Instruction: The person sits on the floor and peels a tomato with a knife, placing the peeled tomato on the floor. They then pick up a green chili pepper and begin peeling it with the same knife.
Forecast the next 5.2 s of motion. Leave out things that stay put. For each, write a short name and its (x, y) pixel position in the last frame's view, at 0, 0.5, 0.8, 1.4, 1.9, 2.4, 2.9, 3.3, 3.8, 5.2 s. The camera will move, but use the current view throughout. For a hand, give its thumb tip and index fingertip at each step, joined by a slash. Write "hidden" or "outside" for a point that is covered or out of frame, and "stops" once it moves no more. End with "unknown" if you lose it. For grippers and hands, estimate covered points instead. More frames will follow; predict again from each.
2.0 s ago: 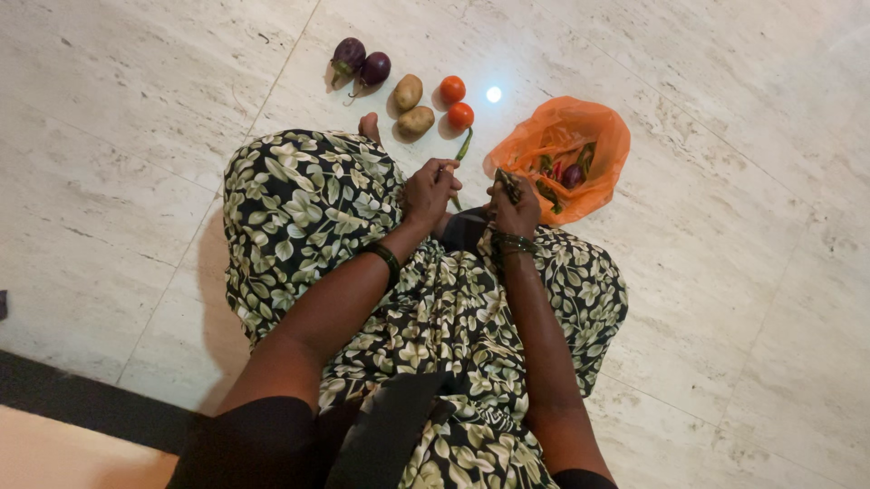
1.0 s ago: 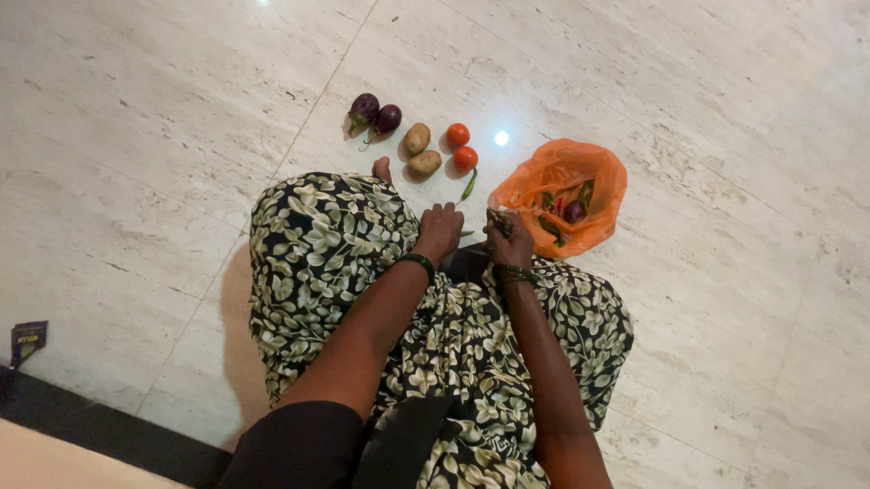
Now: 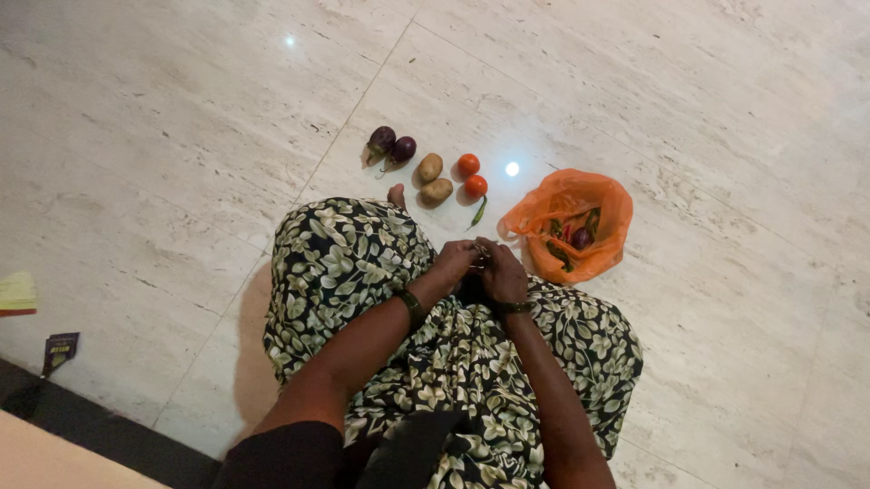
left hand: (481, 250)/(489, 250) (477, 246)/(485, 248) (484, 250)/(487, 245) (482, 243)/(486, 245) (480, 249)/(470, 222) (481, 248)/(474, 225) (476, 250)/(478, 236) (483, 245)/(486, 246) stops

